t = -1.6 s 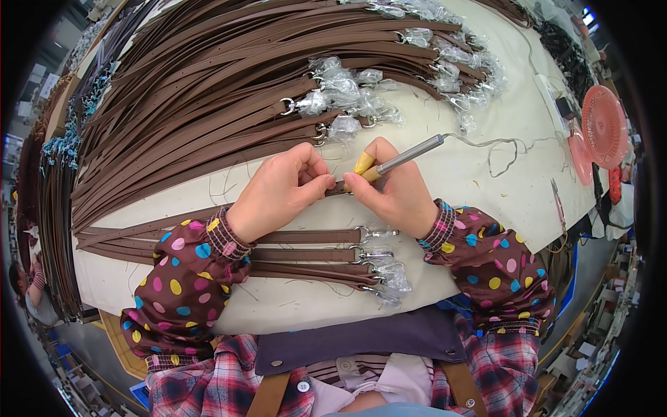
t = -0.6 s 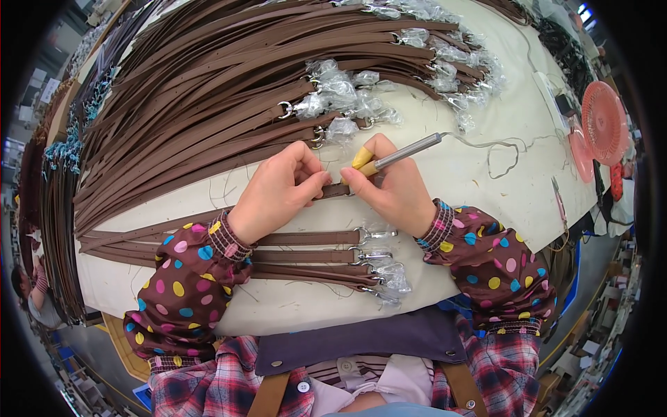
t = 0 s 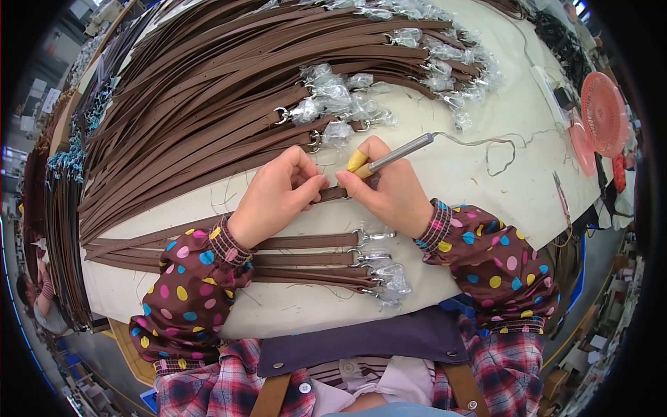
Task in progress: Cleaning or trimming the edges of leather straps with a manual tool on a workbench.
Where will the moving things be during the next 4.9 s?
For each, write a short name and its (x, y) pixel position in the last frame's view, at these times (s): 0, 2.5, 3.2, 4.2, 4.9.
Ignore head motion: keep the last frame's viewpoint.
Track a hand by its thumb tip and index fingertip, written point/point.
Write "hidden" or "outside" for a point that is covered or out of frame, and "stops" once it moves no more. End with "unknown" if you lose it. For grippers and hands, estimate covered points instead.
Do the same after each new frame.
corded heat pen with metal handle: (394, 156) (394, 164) (412, 157) (396, 160) (409, 165)
brown leather strap with metal clasp: (208, 222) (209, 228) (187, 233) (191, 233) (209, 226)
left hand: (325, 177)/(312, 179) (322, 196)/(314, 190) (335, 185)/(324, 181) (325, 176)/(313, 178) (326, 199)/(316, 182)

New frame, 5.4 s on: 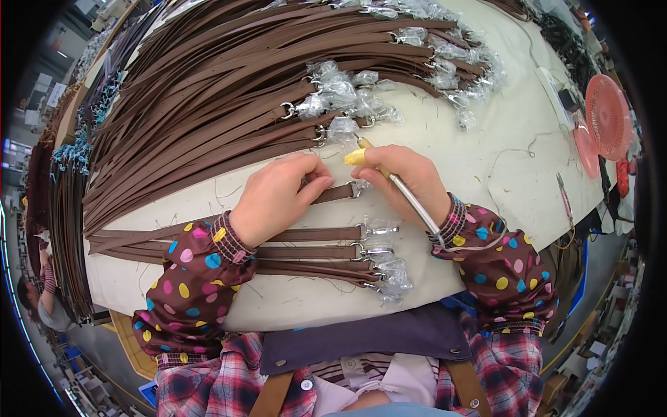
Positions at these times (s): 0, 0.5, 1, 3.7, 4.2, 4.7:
corded heat pen with metal handle: (403, 190) (413, 213) (408, 191) (400, 162) stops
brown leather strap with metal clasp: (212, 220) (206, 237) (279, 235) stops
brown leather strap with metal clasp: (216, 170) (216, 170) (205, 195) (217, 213) stops
left hand: (331, 190)/(318, 184) (321, 255)/(319, 236) (293, 188)/(292, 169) (330, 187)/(317, 186) (328, 183)/(317, 185) (325, 175)/(317, 179)
right hand: (361, 177)/(360, 158) (373, 214)/(368, 203) (373, 179)/(370, 167) (347, 184)/(363, 172) (349, 180)/(364, 170) (347, 177)/(363, 166)

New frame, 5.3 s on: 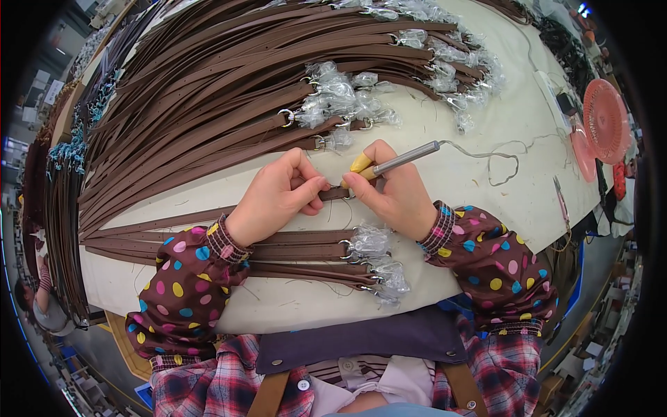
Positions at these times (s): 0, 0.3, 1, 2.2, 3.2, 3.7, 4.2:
corded heat pen with metal handle: (399, 161) (399, 161) (392, 193) (421, 161) (403, 180) stops
right hand: (345, 180)/(361, 170) (345, 179)/(361, 169) (361, 185)/(357, 168) (368, 178)/(365, 172) (350, 203)/(362, 189) stops

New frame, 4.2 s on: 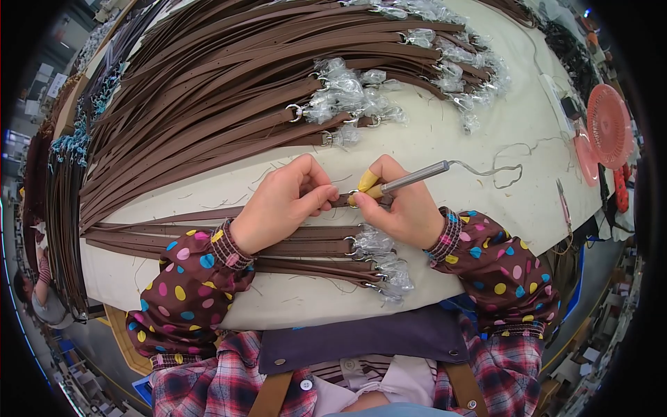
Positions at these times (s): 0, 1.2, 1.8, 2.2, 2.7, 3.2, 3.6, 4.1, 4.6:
corded heat pen with metal handle: (405, 180) hidden (413, 187) (390, 200) (395, 203) (389, 212) (424, 189) (396, 193) (410, 197)
brown leather strap with metal clasp: (217, 214) (220, 214) (220, 213) (209, 215) (226, 217) (316, 222) (316, 228) stops
brown leather strap with metal clasp: hidden hidden hidden hidden hidden hidden (207, 171) (320, 191) (223, 210)
left hand: (333, 189)/(322, 190) (331, 186)/(323, 186) (334, 201)/(320, 183) (309, 179)/(299, 171) (339, 207)/(330, 198) (319, 214)/(323, 202) (300, 138)/(300, 128) (303, 196)/(305, 187) (344, 202)/(339, 184)

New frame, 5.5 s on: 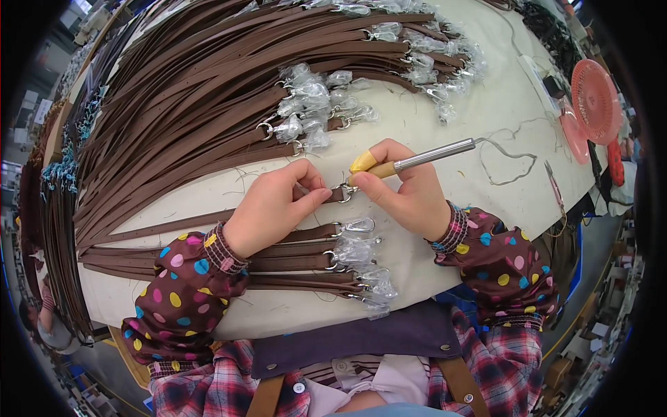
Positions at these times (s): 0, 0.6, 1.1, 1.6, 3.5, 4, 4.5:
corded heat pen with metal handle: (417, 161) (399, 172) (396, 175) (396, 176) (396, 171) stops
left hand: (326, 196)/(315, 194) (324, 194)/(313, 192) (324, 194)/(313, 192) (325, 193)/(313, 192) (319, 177)/(313, 181) unknown
right hand: (356, 181)/(358, 164) (345, 197)/(357, 183) (343, 196)/(357, 184) (342, 196)/(356, 184) (342, 188)/(356, 175) stops

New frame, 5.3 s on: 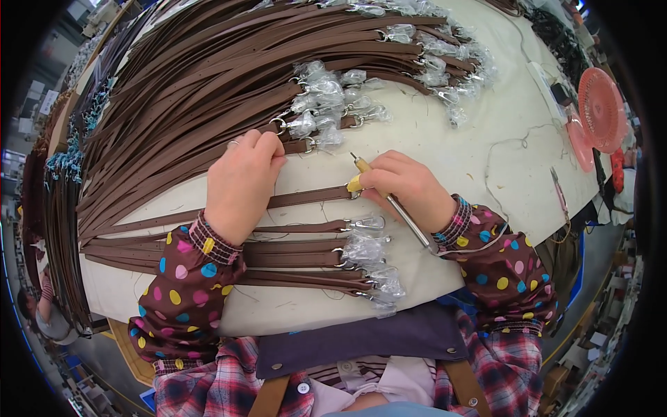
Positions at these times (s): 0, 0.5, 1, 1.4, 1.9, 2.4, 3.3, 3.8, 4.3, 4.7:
corded heat pen with metal handle: (397, 205) (388, 200) (417, 168) (399, 172) (395, 175) (394, 175) (397, 168) (394, 168) (393, 168) (394, 201)
brown leather strap with metal clasp: (196, 215) (214, 217) stops
left hand: (292, 170)/(284, 159) (320, 210)/(316, 193) (323, 209)/(314, 198) (318, 197)/(308, 196) (319, 198)/(308, 196) (320, 197)/(308, 196) (322, 182)/(313, 186) (321, 181)/(313, 184) (320, 181)/(312, 184) (330, 195)/(318, 184)
right hand: (369, 196)/(360, 184) (363, 197)/(354, 184) (359, 183)/(353, 166) (344, 197)/(357, 182) (341, 199)/(354, 184) (341, 198)/(354, 183) (341, 190)/(354, 177) (341, 188)/(353, 175) (341, 188)/(354, 177) (361, 185)/(357, 172)

